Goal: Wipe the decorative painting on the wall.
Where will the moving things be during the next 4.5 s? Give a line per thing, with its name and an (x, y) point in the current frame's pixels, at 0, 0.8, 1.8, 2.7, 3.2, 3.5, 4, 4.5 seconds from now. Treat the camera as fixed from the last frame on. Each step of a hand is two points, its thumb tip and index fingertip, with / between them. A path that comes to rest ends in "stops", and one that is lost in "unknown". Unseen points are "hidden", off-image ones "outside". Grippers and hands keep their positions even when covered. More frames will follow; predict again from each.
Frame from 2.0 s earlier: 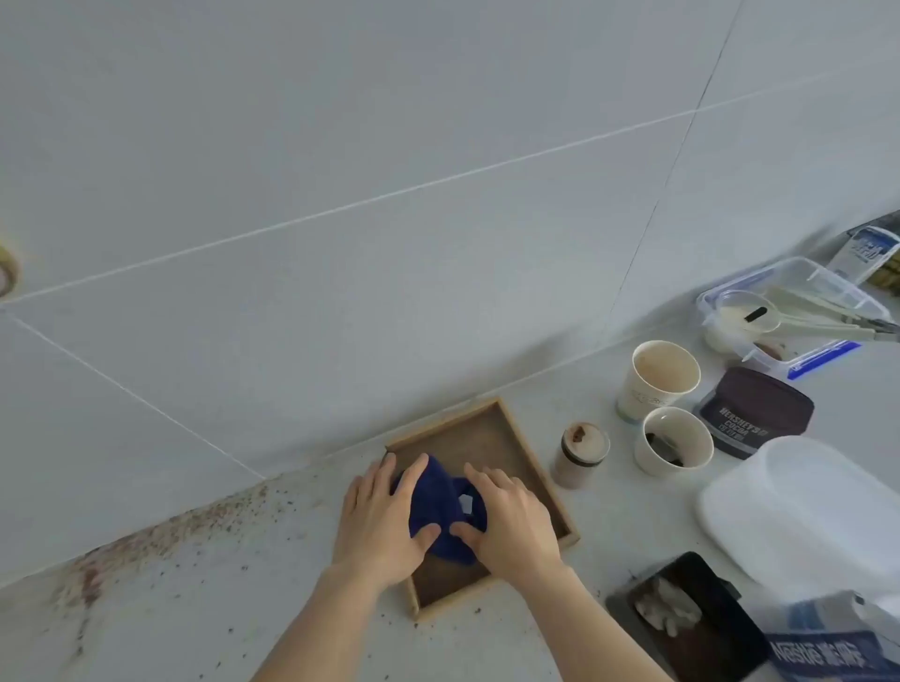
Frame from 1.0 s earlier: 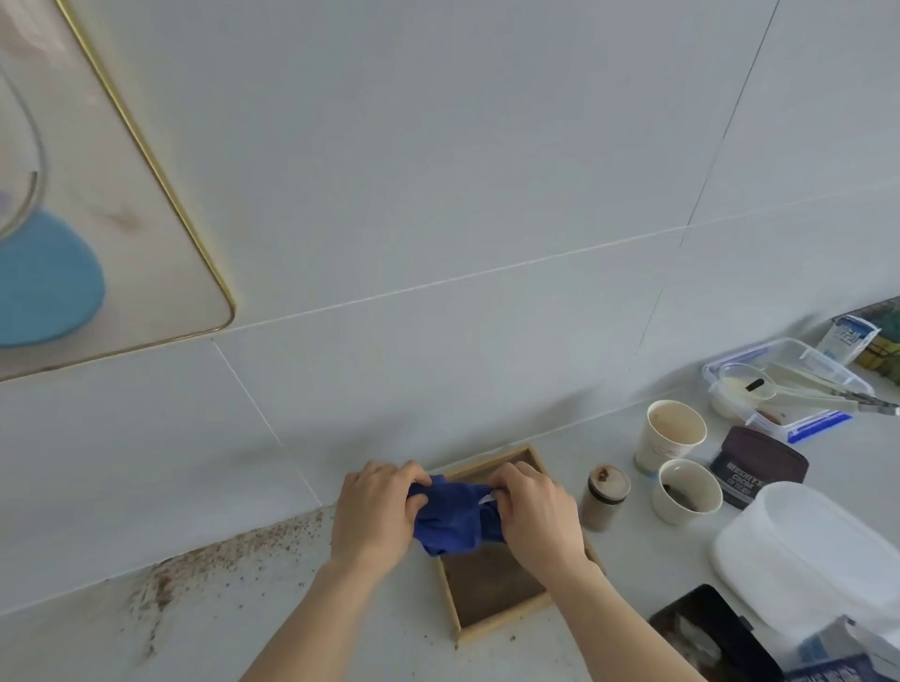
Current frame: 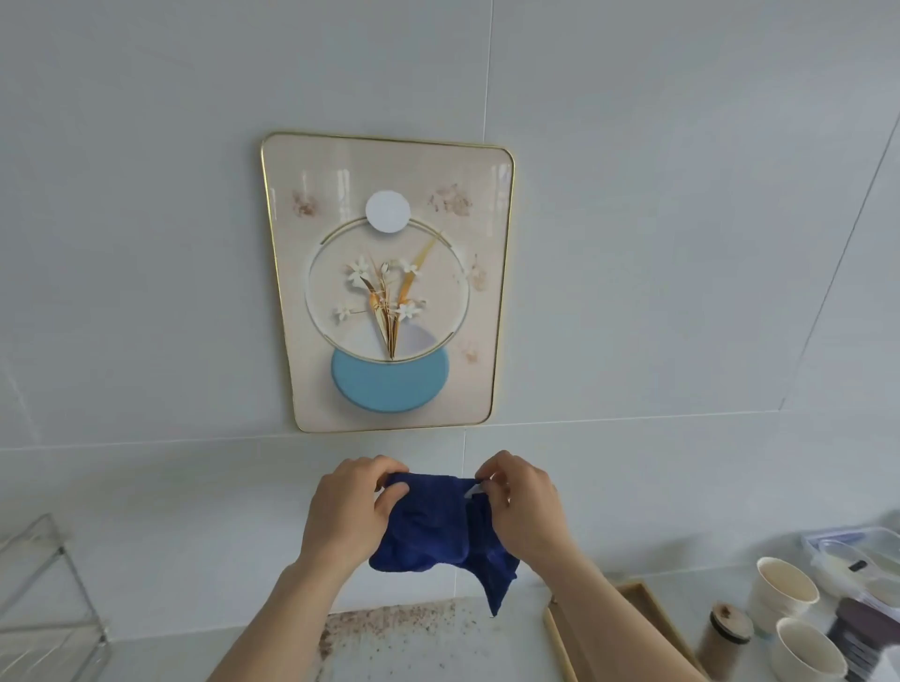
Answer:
blue cloth: (439, 526) (455, 455) (458, 344) (471, 385) (489, 252) (468, 265) (478, 315) (514, 219)
left hand: (397, 480)/(409, 471) (434, 400)/(434, 395) (424, 319)/(420, 277) stops
right hand: (501, 484)/(481, 483) (493, 402)/(439, 422) (460, 355)/(458, 334) (490, 402)/(473, 386) (496, 264)/(497, 227) (455, 275)/(473, 251) (496, 321)/(475, 307) (514, 222)/(518, 193)

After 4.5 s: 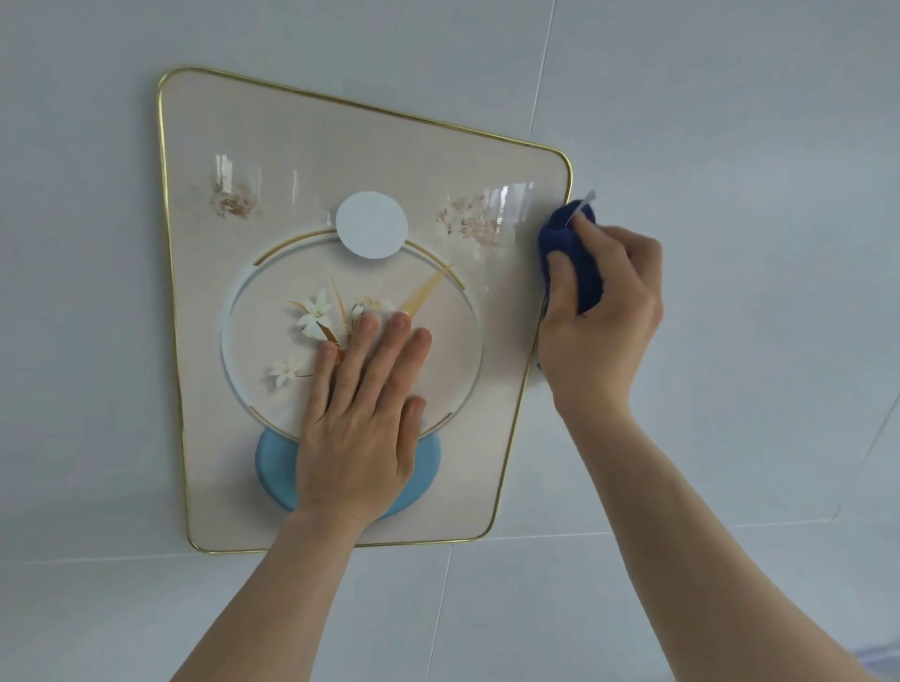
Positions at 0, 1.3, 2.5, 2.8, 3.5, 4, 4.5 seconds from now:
blue cloth: (571, 259) (541, 272) (321, 186) (290, 192) (282, 271) (281, 227) (264, 311)
left hand: (408, 390)/(409, 325) (409, 391)/(410, 327) (283, 371)/(150, 249) (283, 368)/(156, 252) (277, 367)/(158, 257) stops
right hand: (564, 263)/(575, 221) (537, 275)/(527, 253) (288, 174)/(290, 137) (261, 176)/(264, 136) (271, 266)/(231, 237) (263, 214)/(261, 180) (261, 321)/(219, 289)

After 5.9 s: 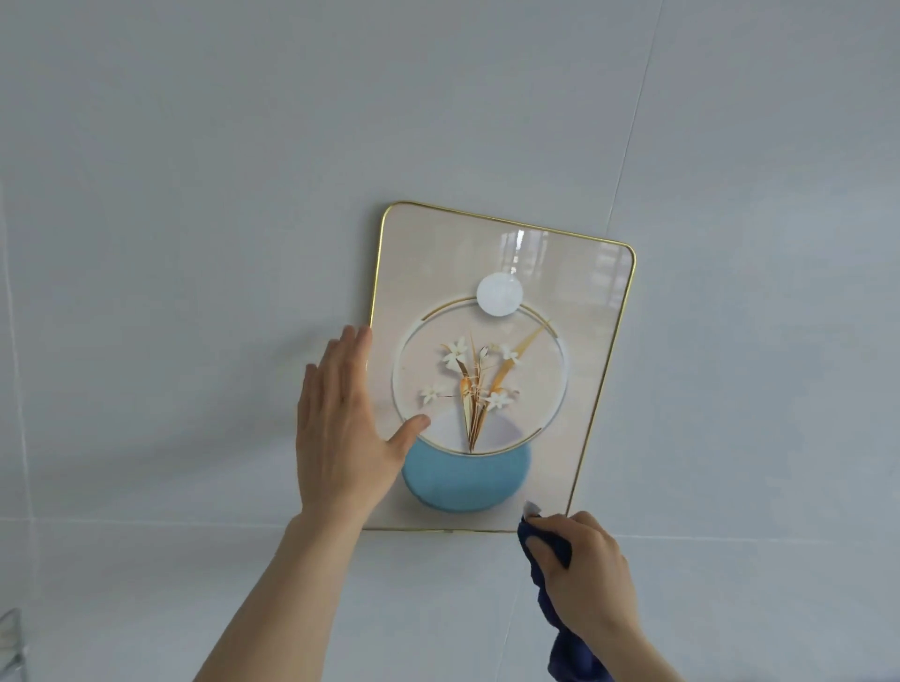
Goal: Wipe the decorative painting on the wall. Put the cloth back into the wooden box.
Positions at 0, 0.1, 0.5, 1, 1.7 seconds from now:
blue cloth: (558, 598) (559, 614) (518, 664) outside outside
left hand: (425, 412)/(357, 330) (425, 439)/(364, 366) (515, 619)/(502, 561) (553, 623)/(570, 621) outside
right hand: (533, 536)/(521, 523) (530, 554)/(521, 543) (514, 579)/(508, 586) (607, 653)/(588, 627) outside

